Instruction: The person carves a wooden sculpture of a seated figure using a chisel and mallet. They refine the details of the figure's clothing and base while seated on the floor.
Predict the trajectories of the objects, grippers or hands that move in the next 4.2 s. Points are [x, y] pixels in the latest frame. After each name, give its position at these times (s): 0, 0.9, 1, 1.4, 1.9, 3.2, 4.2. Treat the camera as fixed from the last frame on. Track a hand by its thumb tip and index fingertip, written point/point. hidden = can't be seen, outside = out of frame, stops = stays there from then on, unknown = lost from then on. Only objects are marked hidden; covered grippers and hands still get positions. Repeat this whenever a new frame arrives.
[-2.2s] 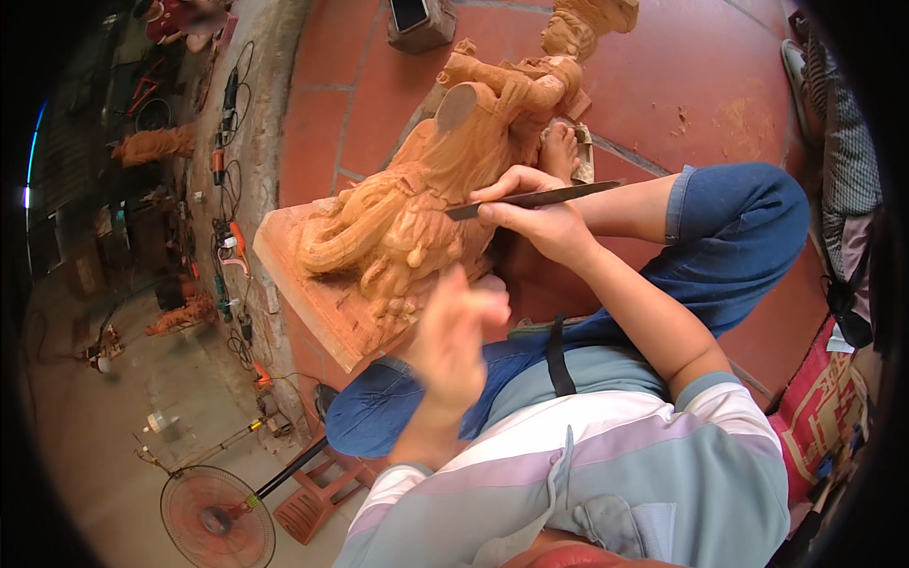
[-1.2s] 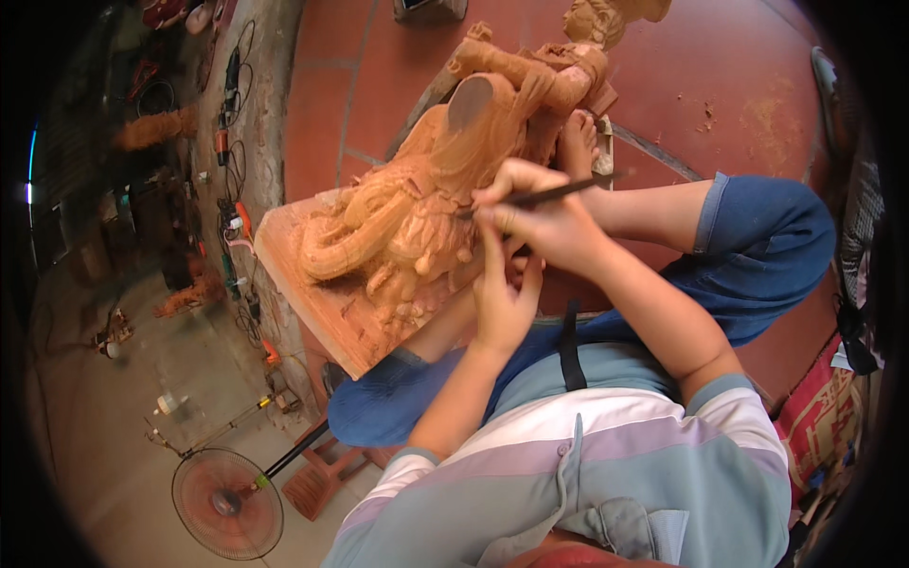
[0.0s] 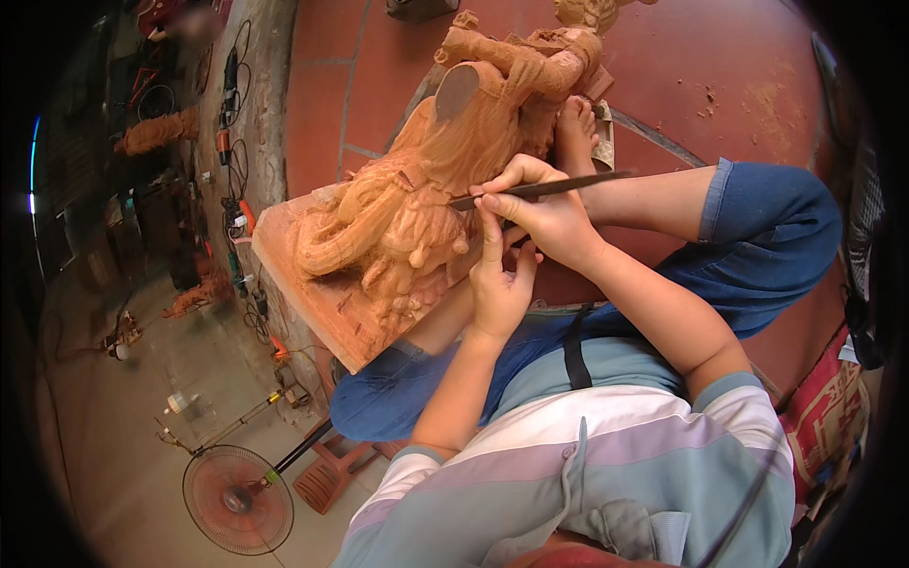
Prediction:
flat steel chisel: [540, 189] [529, 171] [523, 207] [517, 187] [526, 190] [542, 194] [578, 187]
left hand: [531, 254]/[466, 206] [526, 250]/[456, 200] [529, 263]/[443, 227] [524, 251]/[447, 215] [525, 249]/[445, 212] [530, 250]/[465, 213] [513, 263]/[438, 228]
right hand: [485, 204]/[490, 201] [473, 201]/[484, 194] [465, 232]/[474, 223] [463, 220]/[470, 210] [465, 216]/[476, 209] [489, 211]/[494, 206] [539, 191]/[522, 172]

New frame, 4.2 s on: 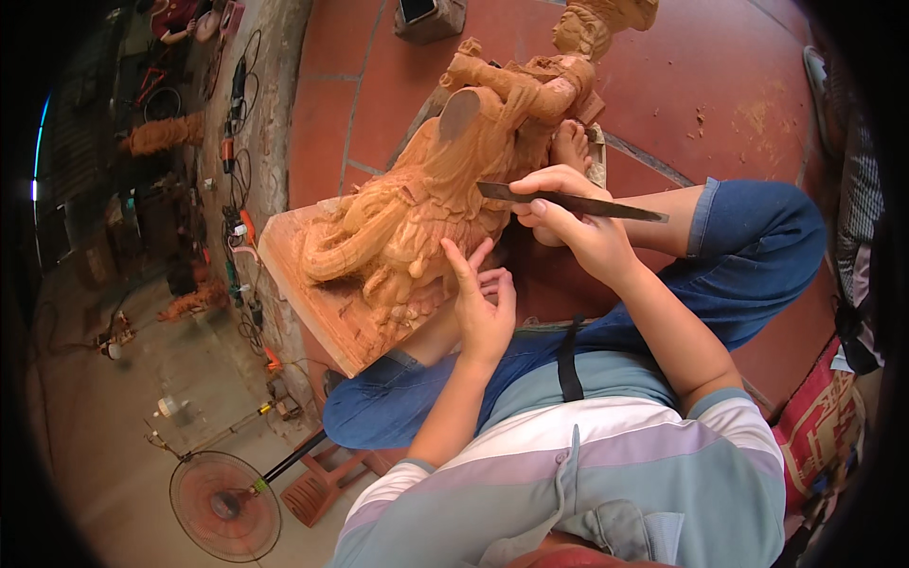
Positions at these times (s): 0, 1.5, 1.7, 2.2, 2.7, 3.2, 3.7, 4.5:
flat steel chisel: [571, 203] [537, 204] [544, 211] [565, 181] [589, 199] [503, 243] [489, 228] [493, 247]
left hand: [508, 276]/[438, 240] [560, 230]/[501, 183] [560, 240]/[505, 185] [581, 225]/[509, 165] [554, 217]/[551, 166] [486, 215]/[499, 189] [475, 205]/[486, 184] [481, 206]/[491, 190]
right hand: [534, 206]/[519, 189] [504, 207]/[502, 210] [518, 202]/[515, 207] [528, 176]/[531, 183] [571, 210]/[567, 194] [480, 298]/[506, 217] [479, 273]/[489, 214] [488, 273]/[490, 219]

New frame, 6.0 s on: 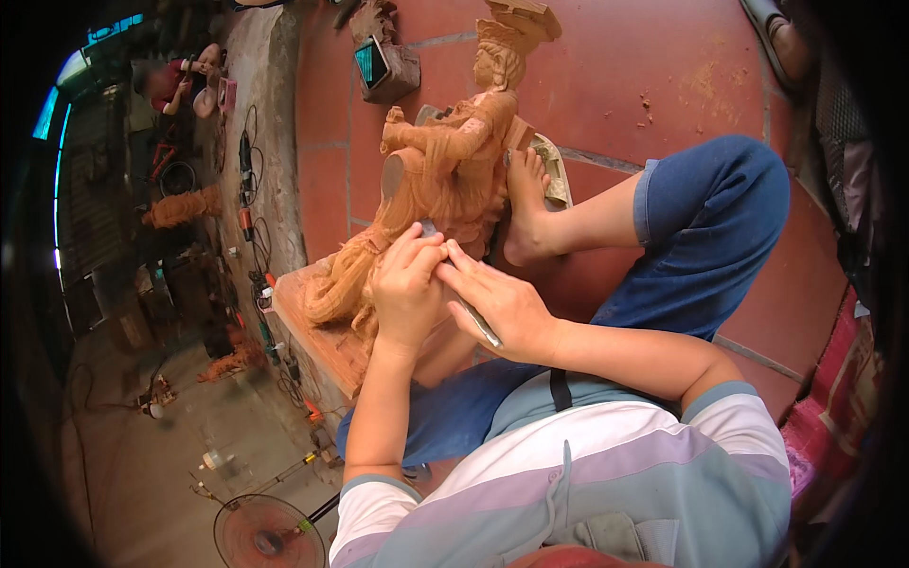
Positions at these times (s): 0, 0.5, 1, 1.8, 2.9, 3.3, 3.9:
flat steel chisel: [459, 287] [467, 291] [447, 258] [441, 268] [437, 304] [456, 293] [409, 307]
left hand: [438, 251]/[441, 245] [446, 266]/[449, 249] [435, 242]/[436, 226] [427, 255]/[430, 238] [417, 268]/[421, 251] [435, 292]/[452, 260] [377, 310]/[415, 274]
right hand: [453, 307]/[442, 260] [460, 322]/[450, 269] [450, 294]/[439, 245] [445, 303]/[432, 258] [427, 316]/[422, 273] [443, 293]/[432, 264] [400, 311]/[399, 292]

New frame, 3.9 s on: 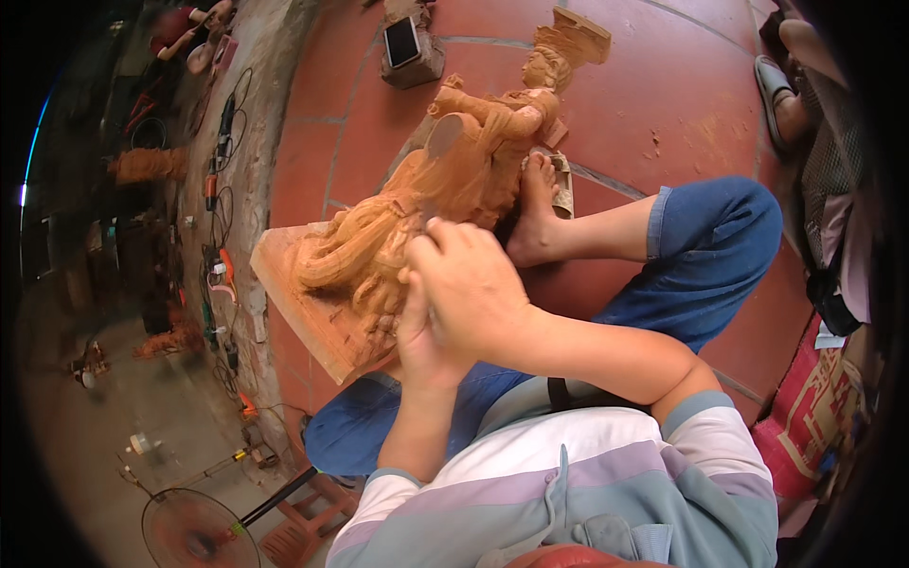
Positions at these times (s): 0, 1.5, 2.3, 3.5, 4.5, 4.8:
flat steel chisel: [430, 281] [425, 275] [430, 263] [428, 269] [402, 269] [395, 271]
left hand: [393, 279]/[440, 247] [390, 282]/[440, 249] [389, 274]/[440, 242] [392, 289]/[435, 254] [382, 291]/[409, 254] [396, 301]/[406, 265]
right hand: [419, 285]/[422, 262] [418, 286]/[419, 261] [420, 276]/[420, 252] [411, 284]/[417, 258] [388, 275]/[402, 257] [388, 275]/[399, 257]

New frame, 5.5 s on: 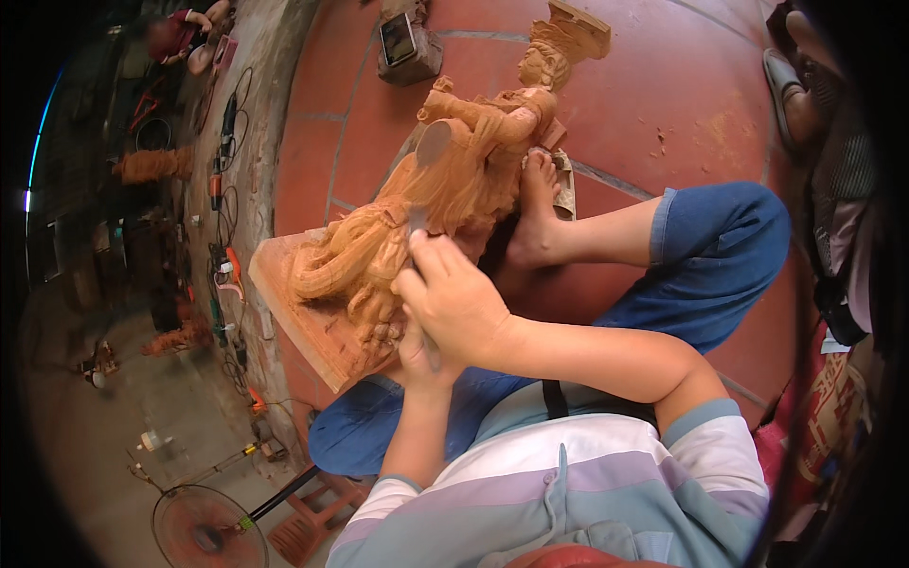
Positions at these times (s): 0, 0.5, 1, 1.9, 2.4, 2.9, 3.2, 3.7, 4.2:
flat steel chisel: [423, 288] [444, 286] [443, 282] [425, 286] [450, 296] [487, 233] [404, 231] [424, 208] [468, 191]
left hand: [400, 307]/[435, 269] [426, 302]/[453, 264] [430, 300]/[454, 266] [397, 300]/[428, 263] [418, 292]/[461, 258] [464, 309]/[406, 265] [459, 277]/[367, 251] [475, 263]/[382, 227] [489, 268]/[417, 214]
right hand: [416, 303]/[416, 277] [432, 301]/[431, 277] [440, 302]/[439, 280] [416, 290]/[418, 273] [437, 294]/[429, 274] [460, 239]/[446, 219] [386, 243]/[378, 238] [397, 223]/[393, 221] [435, 206]/[432, 205]

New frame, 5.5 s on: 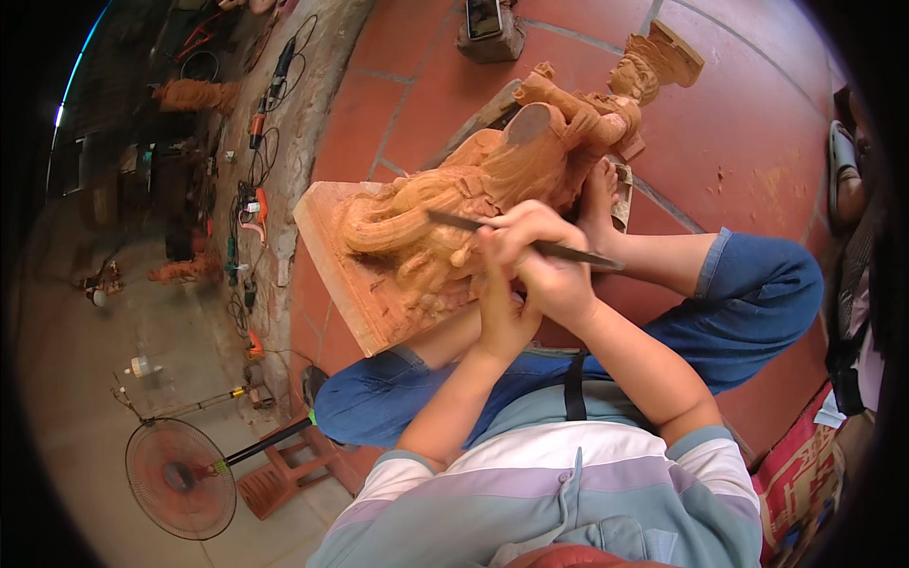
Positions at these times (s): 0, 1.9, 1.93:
flat steel chisel: [523, 241] [532, 141] [533, 143]
left hand: [537, 268]/[477, 219] [456, 255]/[472, 210] [401, 275]/[435, 223]
right hand: [508, 235]/[510, 249] [512, 150]/[507, 143] [514, 151]/[509, 144]

